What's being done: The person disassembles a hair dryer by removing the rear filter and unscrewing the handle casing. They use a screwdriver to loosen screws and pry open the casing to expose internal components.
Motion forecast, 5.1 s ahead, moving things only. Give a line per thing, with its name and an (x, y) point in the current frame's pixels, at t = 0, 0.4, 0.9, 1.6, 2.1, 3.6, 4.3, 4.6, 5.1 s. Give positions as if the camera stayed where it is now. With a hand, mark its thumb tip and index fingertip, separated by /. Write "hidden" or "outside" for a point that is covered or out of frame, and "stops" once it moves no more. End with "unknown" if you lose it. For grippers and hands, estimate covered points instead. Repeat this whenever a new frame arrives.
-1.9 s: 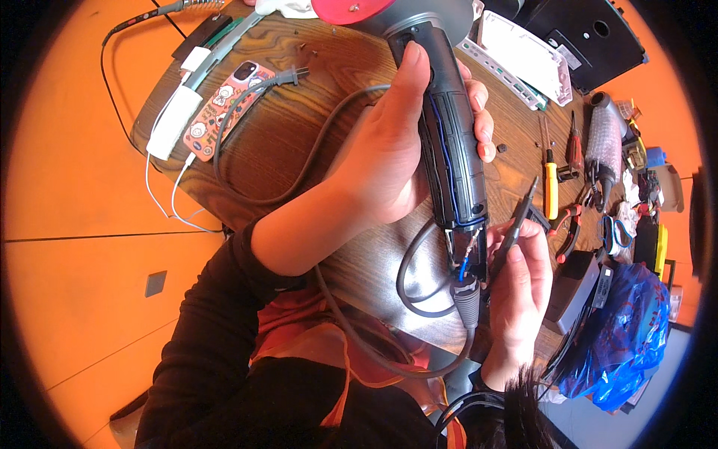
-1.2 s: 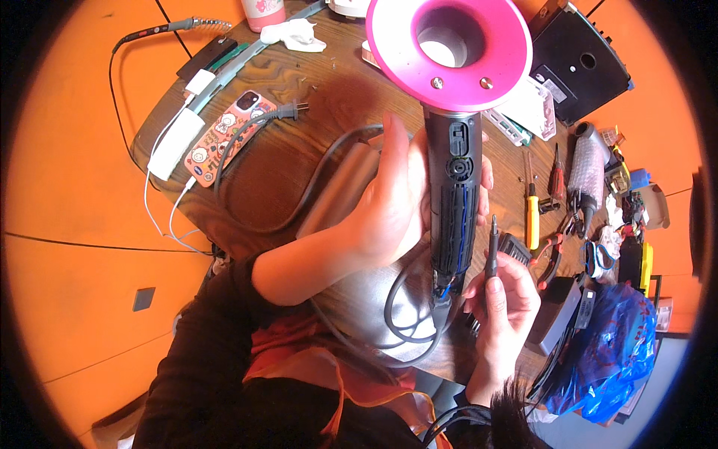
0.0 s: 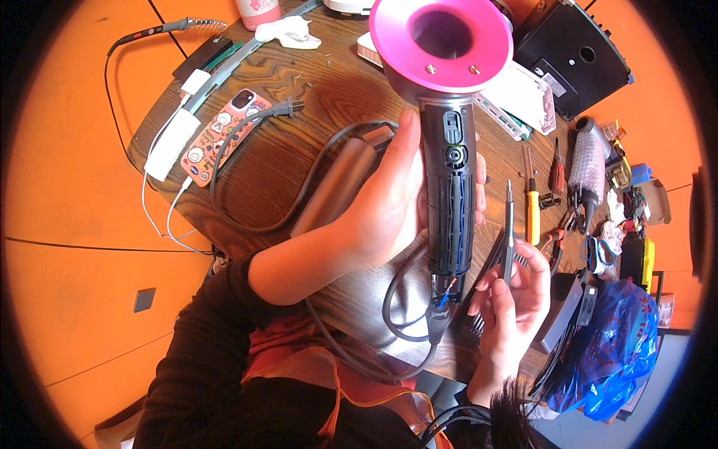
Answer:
grey and pink hair dryer: (448, 135) (433, 132) (423, 129) (426, 133) (434, 128) (476, 182) (488, 192) (486, 190) (460, 172)
slim dark grey precision screwdriver: (508, 233) (513, 237) (512, 243) (513, 176) (505, 176) stops
red-handled flathead screwdriver: (558, 169) (558, 169) (558, 169) (558, 169) (558, 169) (577, 277) (561, 286) (564, 283) (573, 293)
small black plastic switch cover: (453, 137) (417, 116) (402, 121) hidden hidden (457, 185) (475, 203) (464, 191) (443, 171)
left hand: (397, 103)/(475, 145) (389, 103)/(472, 149) (418, 116)/(462, 156) (413, 109)/(449, 140) (418, 118)/(451, 138) (461, 233)/(495, 222) (489, 246)/(501, 227) (475, 193)/(507, 218) (410, 114)/(477, 199)
right hand: (500, 276)/(515, 243) (507, 282)/(515, 252) (512, 283)/(512, 254) (491, 201)/(495, 189) (559, 240)/(562, 247) (578, 317)/(603, 287) (561, 329)/(586, 296) (575, 316)/(590, 281) (594, 325)/(593, 282)

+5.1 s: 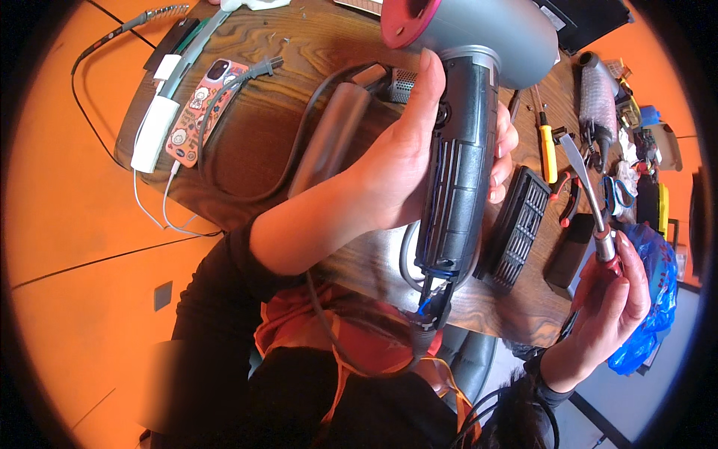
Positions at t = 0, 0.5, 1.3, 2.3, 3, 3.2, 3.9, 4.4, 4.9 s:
grey and pink hair dryer: (467, 101) (469, 119) (491, 134) (467, 107) (450, 101) (437, 90) (417, 74) (390, 63) (398, 72)
red-handled flathead screwdriver: (604, 238) (575, 255) (586, 281) (547, 298) (515, 301) (510, 300) (520, 306) (523, 295) (533, 279)
small black plastic switch cover: (447, 101) (464, 101) hidden hidden hidden hidden hidden hidden hidden
left hand: (397, 42)/(490, 131) (445, 56)/(506, 129) (498, 102)/(508, 108) (529, 107)/(482, 83) (513, 111)/(466, 67) (497, 101)/(450, 61) (488, 105)/(443, 60) (476, 116)/(416, 48) (488, 154)/(404, 64)
right hand: (626, 276)/(621, 226) (564, 310)/(589, 252) (591, 326)/(595, 274) (550, 336)/(568, 302) (534, 335)/(525, 303) (528, 339)/(509, 301) (526, 341)/(527, 300) (524, 328)/(515, 295) (544, 302)/(515, 270)

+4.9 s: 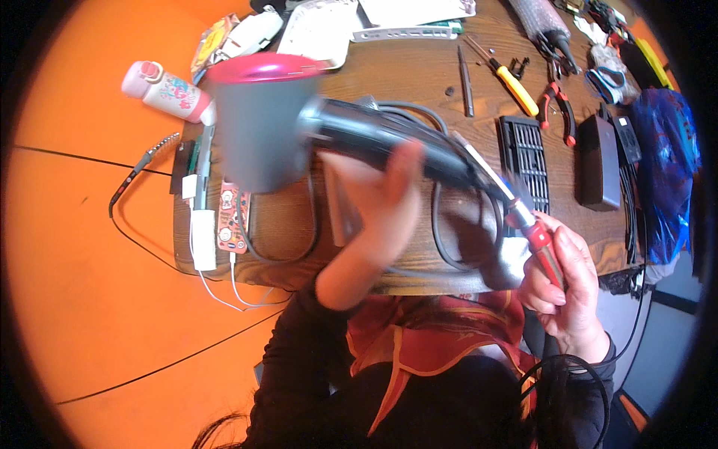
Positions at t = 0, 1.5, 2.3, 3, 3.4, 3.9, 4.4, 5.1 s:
grey and pink hair dryer: (331, 123) (353, 118) (394, 106) (395, 103) (391, 103) (368, 107) (351, 105) (398, 104)
red-handled flathead screwdriver: (521, 213) (525, 226) (541, 231) (550, 235) (547, 238) (564, 242) (559, 218) (538, 208)
small black plastic switch cover: hidden (379, 106) (425, 99) (428, 94) (421, 96) (399, 98) (379, 92) (433, 102)
left hand: (422, 138)/(339, 111) (449, 146)/(367, 102) (476, 152)/(406, 96) (475, 172)/(417, 92) (467, 176)/(421, 92) (452, 159)/(406, 103) (437, 139)/(385, 99) (475, 165)/(423, 97)
right hand: (560, 228)/(519, 213) (564, 229)/(520, 233) (574, 231)/(531, 236) (581, 233)/(536, 239) (580, 235)/(535, 242) (598, 262)/(559, 238) (590, 248)/(564, 214) (565, 245)/(546, 206)

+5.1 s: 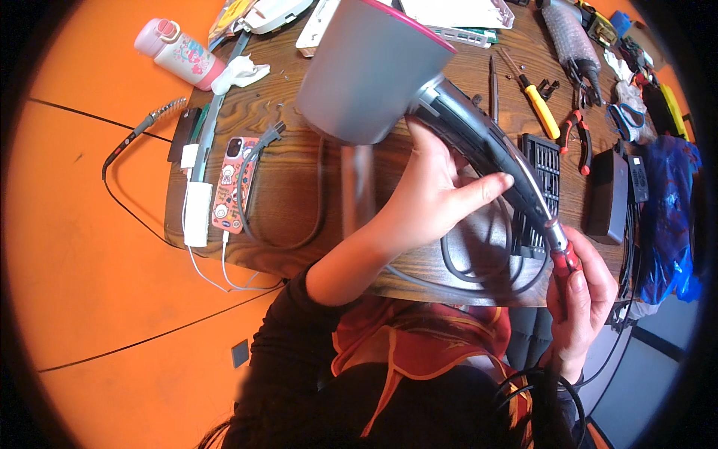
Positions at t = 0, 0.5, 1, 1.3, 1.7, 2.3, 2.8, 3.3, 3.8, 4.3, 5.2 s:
grey and pink hair dryer: (432, 103) (439, 116) (416, 158) (417, 127) (403, 114) (442, 120) (442, 120) (440, 103) (442, 102) (460, 93) (439, 96)
red-handled flathead screwdriver: (553, 232) (528, 230) (522, 197) (564, 180) (629, 199) (565, 217) (567, 219) (554, 205) (544, 156) (544, 155) (551, 136)
small black plastic switch cover: (460, 107) (469, 121) (516, 104) stops
left hand: (499, 180)/(457, 101) (497, 191)/(470, 122) (500, 195)/(497, 144) (499, 185)/(465, 105) (487, 189)/(451, 93) (473, 226)/(497, 161) (469, 219)/(495, 161) (419, 112)/(470, 83) (454, 117)/(462, 80) (486, 149)/(464, 77) (465, 136)/(456, 95)
right hand: (575, 274)/(560, 232) (550, 269)/(538, 229) (520, 240)/(527, 193) (582, 222)/(569, 185) (602, 244)/(613, 201) (498, 273)/(541, 255) (499, 271)/(543, 259) (499, 258)/(542, 241) (492, 228)/(542, 188) (511, 233)/(559, 183) (523, 217)/(563, 159)

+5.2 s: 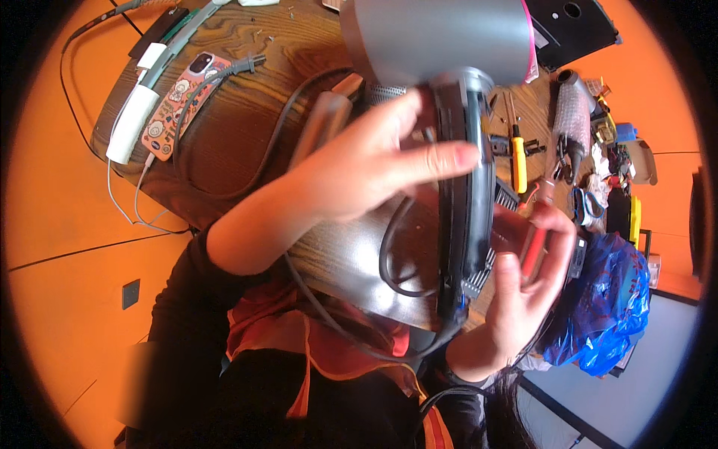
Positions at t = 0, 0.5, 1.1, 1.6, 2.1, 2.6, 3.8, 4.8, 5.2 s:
grey and pink hair dryer: (462, 107) (452, 106) (455, 106) (452, 103) (456, 110) (462, 109) (448, 102) (392, 77) (384, 73)
red-handled flathead screwdriver: (544, 196) (503, 188) (494, 186) (493, 187) (488, 192) (490, 240) (502, 192) (560, 312) (534, 309)
left hand: (476, 158)/(472, 115) (451, 174)/(462, 98) (453, 164)/(466, 104) (450, 154)/(462, 119) (450, 151)/(444, 128) (455, 157)/(456, 120) (465, 143)/(452, 111) (422, 82)/(443, 78) (425, 75)/(444, 98)
right hand: (491, 257)/(540, 219) (438, 243)/(499, 214) (433, 248)/(495, 216) (433, 254)/(494, 218) (428, 266)/(487, 222) (449, 256)/(488, 227) (445, 254)/(511, 217) (536, 364)/(584, 308) (515, 372)/(553, 306)

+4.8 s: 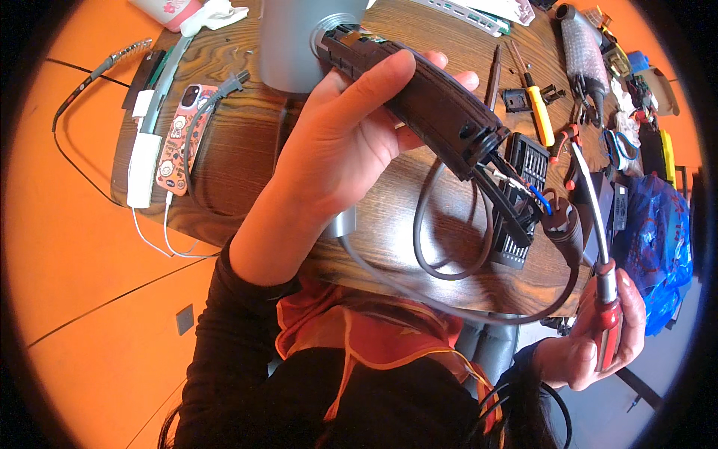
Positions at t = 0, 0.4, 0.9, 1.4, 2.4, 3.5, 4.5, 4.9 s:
grey and pink hair dryer: (365, 58) (355, 57) (351, 56) (356, 55) (341, 49) (339, 63) (351, 69) (358, 68)
red-handled flathead screwdriver: (606, 281) (577, 282) (562, 274) (538, 253) (531, 224) (491, 214) (502, 221) (498, 213)
left hand: (394, 54)/(423, 42) (394, 46)/(431, 63) (398, 50)/(427, 63) (420, 69)/(420, 63) (408, 96)/(418, 56) (401, 116)/(375, 45) (406, 119)/(418, 71) (414, 124)/(415, 68)
right hand: (583, 344)/(631, 272) (561, 355)/(596, 277) (548, 340)/(577, 266) (536, 316)/(555, 248) (532, 282)/(546, 225) (505, 245)/(502, 214) (506, 263)/(525, 215) (500, 250)/(517, 207)

